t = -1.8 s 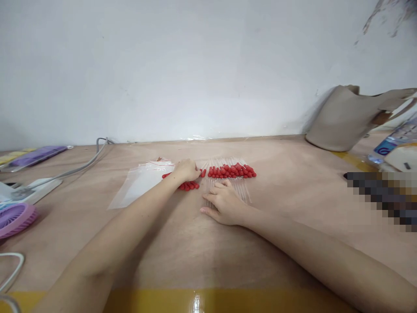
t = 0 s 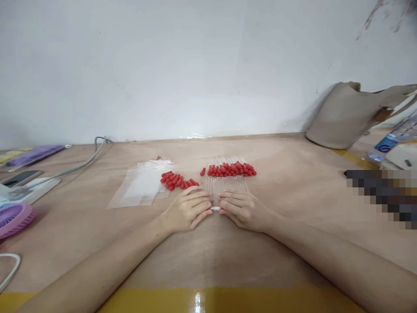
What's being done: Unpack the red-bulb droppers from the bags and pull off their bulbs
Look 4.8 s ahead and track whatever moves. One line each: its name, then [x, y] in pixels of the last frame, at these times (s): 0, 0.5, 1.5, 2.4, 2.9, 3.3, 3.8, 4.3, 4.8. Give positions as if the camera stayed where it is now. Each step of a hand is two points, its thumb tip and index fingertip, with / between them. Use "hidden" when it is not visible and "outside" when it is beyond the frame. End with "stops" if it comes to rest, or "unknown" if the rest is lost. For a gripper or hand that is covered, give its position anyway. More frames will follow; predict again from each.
clear glass dropper tube: [217, 209] [220, 210] [213, 180] hidden hidden hidden hidden hidden hidden
red rubber bulb: [203, 172] [203, 172] [203, 172] [203, 172] [203, 170] [194, 166] [205, 198] hidden hidden
clear glass dropper tube: [207, 163] [207, 163] [207, 163] [207, 163] [207, 163] [198, 160] [218, 197] [216, 201] [214, 203]
left hand: [210, 211]/[214, 208] [210, 213]/[213, 210] [167, 164]/[167, 159] [175, 166]/[175, 166] [206, 171]/[198, 173] [195, 167]/[191, 172] [202, 199]/[201, 198] [212, 204]/[216, 199] [211, 206]/[215, 202]
right hand: [222, 211]/[220, 209] [227, 213]/[222, 210] [218, 188]/[212, 185] [191, 207]/[202, 194] [207, 215]/[210, 204] [223, 201]/[221, 196] [222, 201]/[218, 189] [221, 201]/[217, 200] [220, 206]/[215, 205]

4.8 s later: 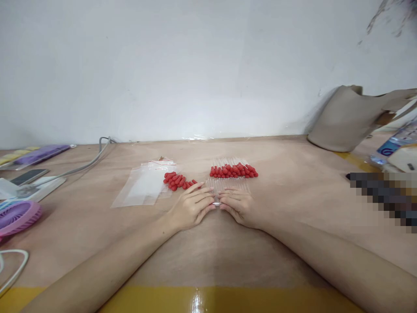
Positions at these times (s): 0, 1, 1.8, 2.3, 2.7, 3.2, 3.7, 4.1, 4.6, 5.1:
clear glass dropper tube: [217, 203] [216, 180] hidden hidden hidden hidden hidden hidden hidden hidden
red rubber bulb: hidden hidden hidden [212, 172] [213, 170] [211, 168] [204, 193] [207, 197] hidden hidden
clear glass dropper tube: hidden hidden hidden hidden hidden hidden [219, 192] [219, 197] [217, 202] [216, 207]
left hand: [213, 206]/[217, 203] [187, 176]/[193, 173] [193, 185]/[192, 183] [194, 178]/[192, 177] [215, 171]/[207, 175] [211, 168]/[207, 175] [200, 195]/[203, 191] [210, 203]/[214, 190] [213, 204]/[217, 200] [211, 209]/[215, 207]
right hand: [222, 207]/[217, 205] [228, 188]/[222, 182] [213, 201]/[219, 199] [217, 220]/[214, 188] [213, 217]/[215, 185] [215, 212]/[219, 191] [223, 197]/[222, 176] [222, 199]/[218, 196] [219, 203]/[214, 200] [221, 211]/[219, 208]

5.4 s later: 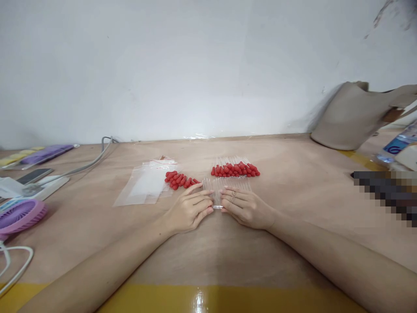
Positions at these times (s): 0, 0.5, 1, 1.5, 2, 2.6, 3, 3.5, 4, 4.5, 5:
clear glass dropper tube: [218, 207] [222, 201] [217, 180] hidden hidden hidden hidden hidden hidden hidden hidden
red rubber bulb: hidden hidden hidden hidden hidden hidden [213, 171] [202, 171] [209, 199] [212, 203] hidden
clear glass dropper tube: hidden hidden hidden hidden hidden hidden hidden [209, 161] [222, 198] [218, 202] [218, 202]
left hand: [210, 209]/[215, 208] [201, 205]/[206, 205] [173, 168]/[177, 160] [188, 177]/[186, 177] [197, 188]/[194, 182] [206, 187]/[201, 176] [214, 176]/[209, 173] [199, 176]/[199, 176] [202, 202]/[207, 197] [214, 206]/[218, 200] [213, 206]/[218, 200]
right hand: [223, 210]/[220, 207] [232, 203]/[226, 199] [224, 185]/[218, 183] [217, 194]/[216, 195] [210, 216]/[211, 190] [222, 208]/[223, 195] [223, 204]/[225, 194] [230, 191]/[226, 177] [224, 200]/[220, 195] [219, 205]/[217, 201] [221, 206]/[218, 203]

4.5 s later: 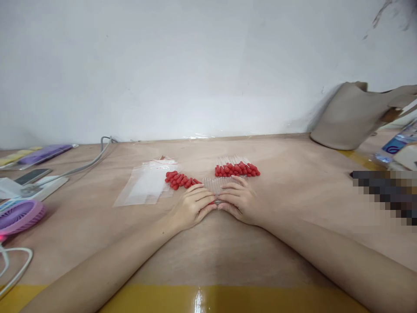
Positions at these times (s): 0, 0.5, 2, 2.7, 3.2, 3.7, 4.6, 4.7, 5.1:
red rubber bulb: [213, 203] hidden [172, 168] hidden hidden hidden hidden hidden hidden
clear glass dropper tube: [219, 202] [219, 202] [224, 181] hidden hidden hidden hidden hidden hidden
red rubber bulb: hidden hidden hidden hidden hidden [217, 170] [220, 170] [221, 169] [205, 162]
left hand: [215, 206]/[219, 200] [214, 206]/[219, 200] [177, 173]/[182, 168] [199, 181]/[198, 184] [202, 189]/[200, 181] [202, 186]/[199, 181] [231, 173]/[222, 169] [231, 171]/[223, 168] [208, 163]/[207, 166]
right hand: [220, 205]/[217, 201] [222, 206]/[219, 203] [234, 189]/[227, 185] [223, 198]/[223, 192] [219, 207]/[220, 192] [222, 204]/[223, 193] [225, 202]/[226, 194] [225, 202]/[225, 194] [231, 190]/[230, 176]

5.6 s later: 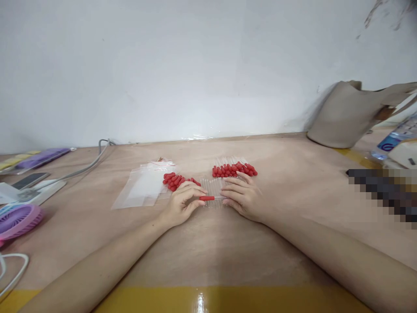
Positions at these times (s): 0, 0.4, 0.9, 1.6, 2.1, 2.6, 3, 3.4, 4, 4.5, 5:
red rubber bulb: [207, 198] hidden hidden [210, 207] [180, 170] [177, 173] [167, 174] [182, 168] [202, 160] [186, 156] [175, 150]
clear glass dropper tube: [220, 198] [218, 201] [217, 201] [219, 207] [227, 180] [232, 182] [231, 185] hidden hidden hidden hidden
left hand: [205, 201]/[207, 197] [214, 203]/[218, 197] [214, 205]/[218, 200] [211, 210]/[215, 208] [180, 175]/[185, 169] [183, 174]/[182, 173] [175, 172]/[173, 172] [174, 168]/[172, 170] [184, 167]/[185, 167] [187, 160]/[190, 156] [175, 154]/[175, 153]
right hand: [225, 201]/[220, 195] [223, 202]/[221, 199] [221, 205]/[216, 201] [228, 210]/[221, 207] [238, 188]/[232, 182] [239, 186]/[235, 186] [237, 187]/[233, 187] [227, 200]/[231, 189] [228, 197]/[230, 189] stops

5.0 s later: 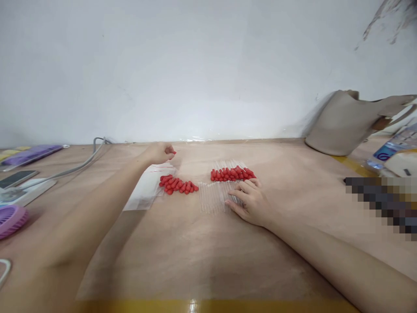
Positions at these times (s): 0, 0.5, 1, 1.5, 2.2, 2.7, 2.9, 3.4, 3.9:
red rubber bulb: [173, 152] [166, 172] [164, 173] [164, 183] [163, 199] [168, 213] [167, 209] [178, 181] hidden
left hand: [173, 156]/[173, 155] [173, 177]/[170, 178] [173, 174]/[168, 177] [174, 176]/[169, 179] [176, 183]/[173, 182] [163, 214]/[162, 211] [163, 211]/[157, 214] [178, 181]/[169, 186] [212, 177]/[205, 176]

